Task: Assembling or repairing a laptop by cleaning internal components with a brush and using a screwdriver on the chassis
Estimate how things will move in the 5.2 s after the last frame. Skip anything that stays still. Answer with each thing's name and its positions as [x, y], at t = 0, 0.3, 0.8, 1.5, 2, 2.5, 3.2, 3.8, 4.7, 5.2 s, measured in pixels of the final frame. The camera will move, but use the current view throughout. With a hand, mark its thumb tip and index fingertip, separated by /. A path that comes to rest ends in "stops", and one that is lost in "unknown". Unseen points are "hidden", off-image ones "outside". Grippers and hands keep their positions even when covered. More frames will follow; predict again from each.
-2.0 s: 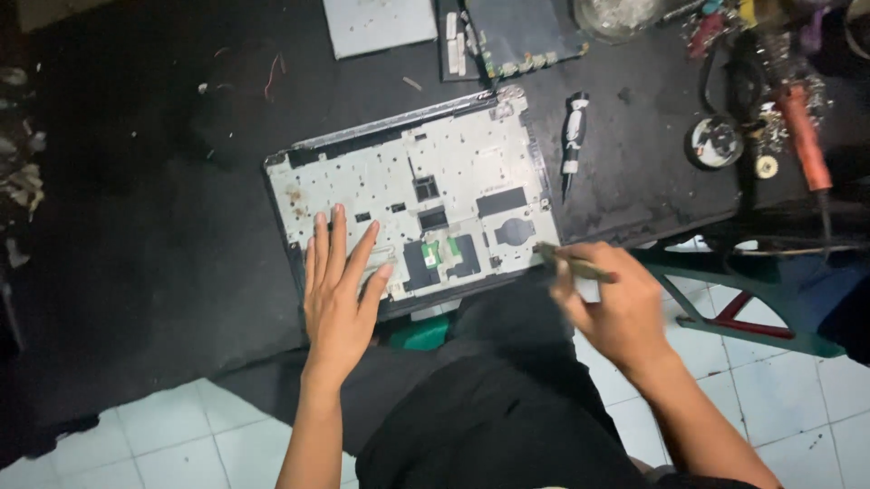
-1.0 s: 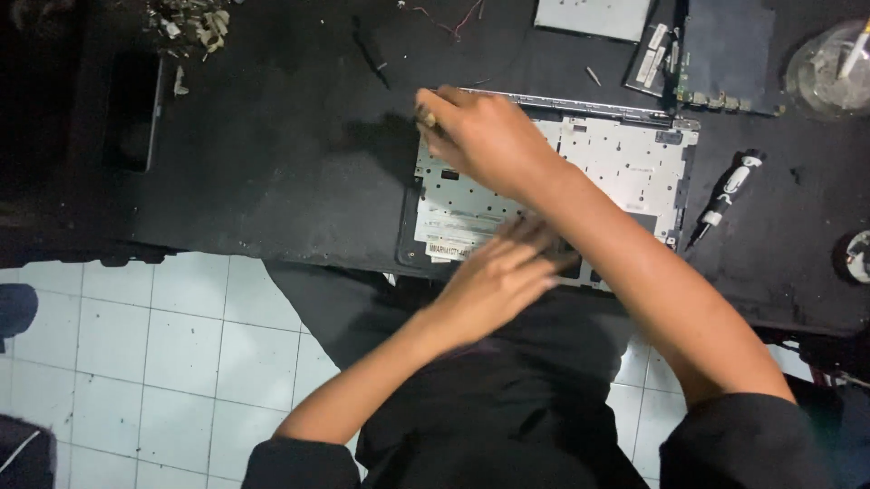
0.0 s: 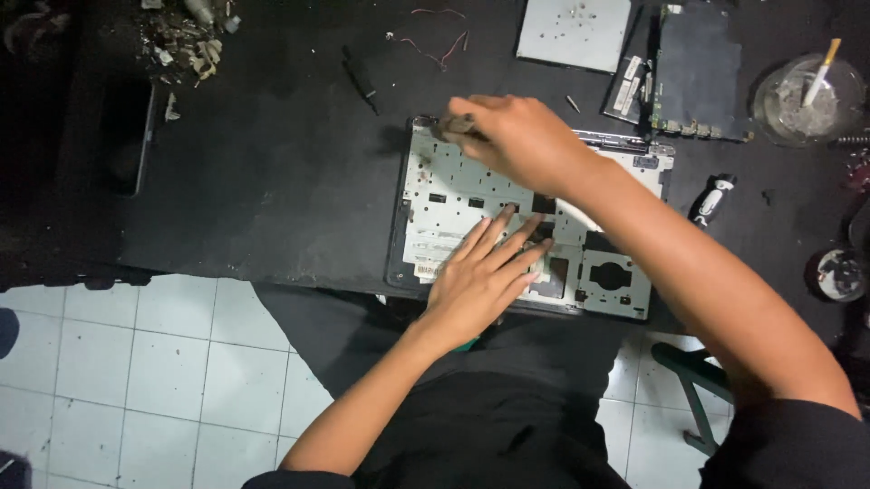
wooden-handled paintbrush: [457, 128] [478, 123] [541, 105] [573, 198] [466, 244] [413, 263] [558, 205] [574, 295] [692, 244] [723, 202]
left hand: [542, 273]/[550, 244] [543, 275]/[549, 247] [536, 276]/[552, 238] [423, 264]/[437, 170] [416, 273]/[429, 174] [415, 273]/[419, 157] [416, 272]/[430, 173] [416, 269]/[431, 171] stops
right hand: [463, 144]/[452, 125] [476, 143]/[464, 128] [541, 134]/[540, 96] [581, 224]/[564, 204] [476, 252]/[460, 241] [426, 268]/[409, 263] [568, 230]/[568, 215] [569, 314]/[577, 302] [672, 246]/[682, 254] [706, 201]/[708, 205]

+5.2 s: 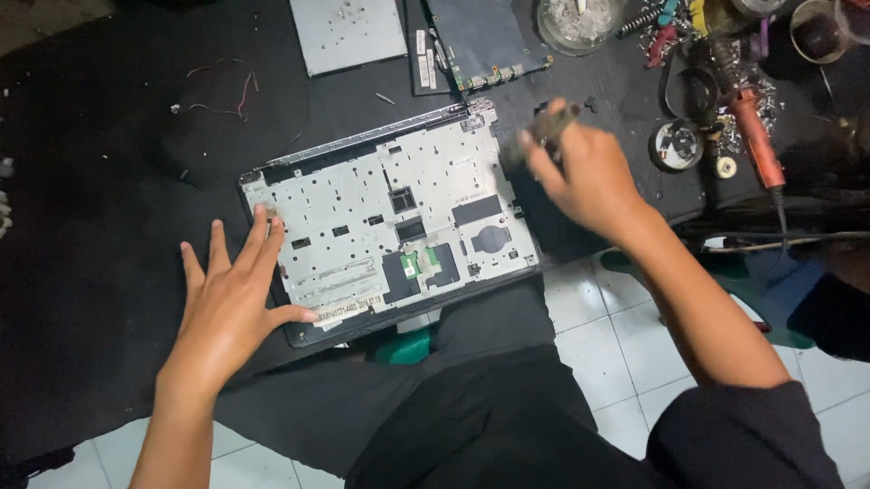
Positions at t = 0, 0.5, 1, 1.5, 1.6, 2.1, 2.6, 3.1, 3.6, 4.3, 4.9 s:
wooden-handled paintbrush: [541, 134] [511, 119] [348, 202] [280, 188] [286, 193] [471, 112] [540, 136] [570, 245] [473, 243] [477, 248] [472, 296]
left hand: [314, 318]/[279, 220] [316, 319]/[277, 218] [311, 323]/[274, 225] [312, 324]/[274, 244] [315, 325]/[275, 247] [310, 325]/[275, 227] stops
right hand: [526, 140]/[532, 141] [496, 106]/[504, 129] [340, 208]/[342, 205] [263, 197]/[274, 184] [281, 212]/[283, 188] [452, 121]/[462, 115] [522, 138]/[536, 148] [552, 245]/[572, 252] [460, 252]/[465, 251] [461, 248]/[460, 246] [458, 307]/[466, 311]

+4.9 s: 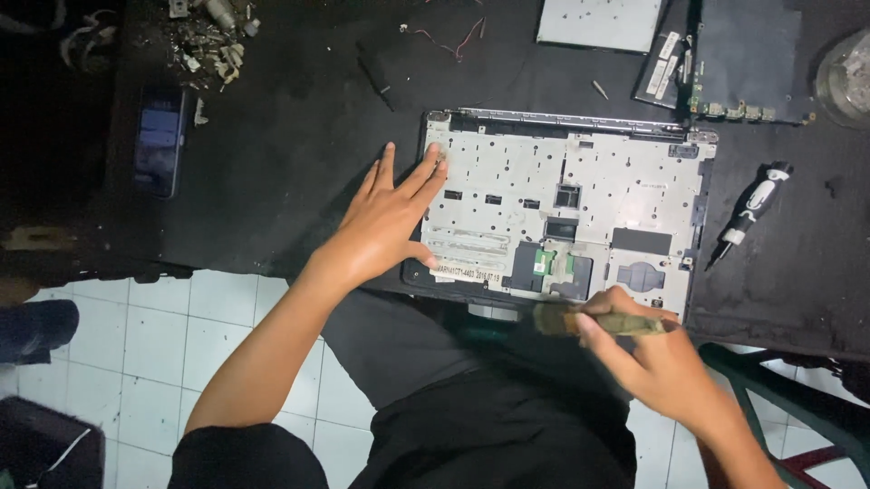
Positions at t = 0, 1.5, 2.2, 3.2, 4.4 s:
wooden-handled paintbrush: [602, 322] [606, 326] [552, 336] [478, 214] [452, 104]
left hand: [433, 264]/[446, 165] [433, 266]/[446, 164] [432, 266]/[446, 165] [430, 269]/[442, 168] [364, 184]/[384, 167]
right hand: [584, 325]/[585, 331] [585, 326]/[596, 334] [548, 346]/[532, 339] [490, 223]/[485, 212] [437, 111]/[453, 109]

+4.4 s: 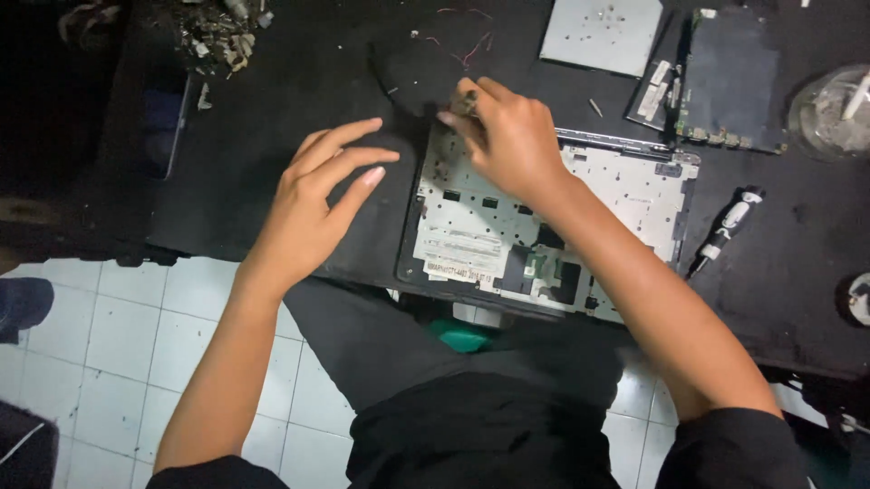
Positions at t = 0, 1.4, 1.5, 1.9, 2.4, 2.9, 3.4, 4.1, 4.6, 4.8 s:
wooden-handled paintbrush: [466, 105] [801, 211] stops
black and white screwdriver: [726, 228] [749, 216] [793, 201] [844, 128] [819, 123] [775, 130] [795, 182] [764, 194] [750, 190] [784, 206]
left hand: [377, 173]/[396, 159] [530, 217]/[537, 170] stops
right hand: [447, 113]/[462, 112] [734, 226]/[744, 243] [769, 207]/[750, 222] [786, 144]/outside [763, 141]/[866, 110] [720, 151]/[822, 116] [737, 191]/outside [718, 208]/[817, 191] [707, 209]/[801, 188] [729, 217]/[862, 195]

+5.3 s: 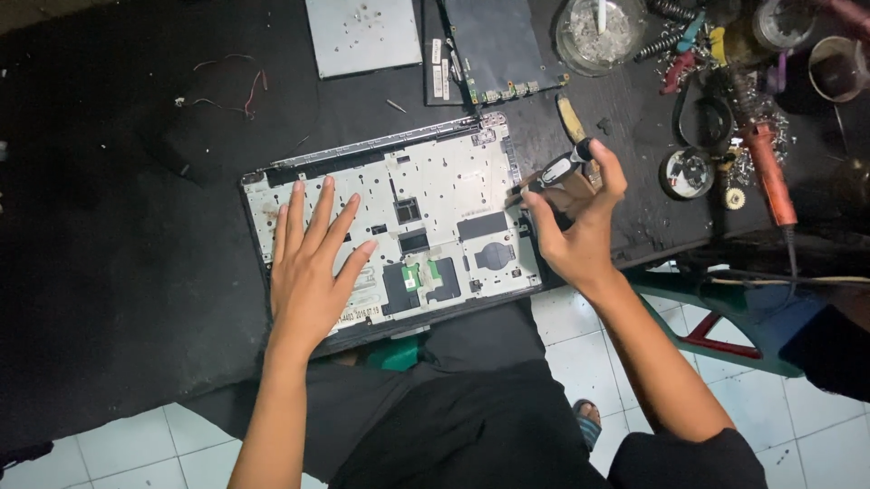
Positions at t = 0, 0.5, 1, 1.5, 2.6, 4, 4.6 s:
black and white screwdriver: [555, 171] [567, 203] [586, 206] [578, 214] [577, 218] [538, 172] [538, 172]
right hand: [543, 194]/[599, 148] [541, 221]/[615, 177] [564, 225]/[637, 187] [551, 228]/[612, 193] [531, 269]/[547, 233] [548, 180]/[560, 153] [562, 153]/[572, 133]

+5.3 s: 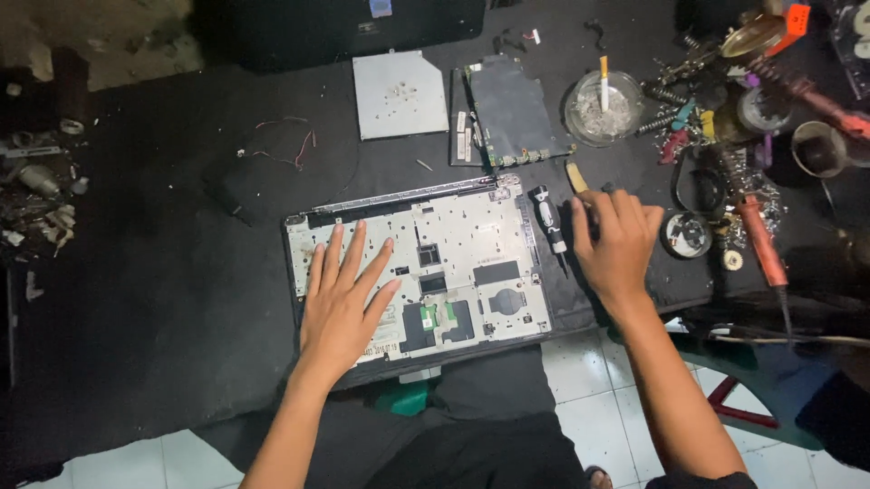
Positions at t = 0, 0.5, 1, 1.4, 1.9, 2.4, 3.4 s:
laptop motherboard: [513, 113] [500, 101] [502, 114] [461, 217] [464, 256] stops
left hand: [400, 284]/[389, 242] [395, 290]/[391, 243] [394, 293]/[390, 246] [397, 287]/[393, 248] [400, 292]/[395, 250] [438, 308]/[409, 259] [438, 304]/[408, 248]
right hand: [576, 201]/[581, 199] [468, 119]/[520, 49] [512, 97]/[526, 18] [479, 246]/[450, 253] [445, 320]/[437, 270] [492, 201]/[509, 204] [501, 194]/[504, 190]

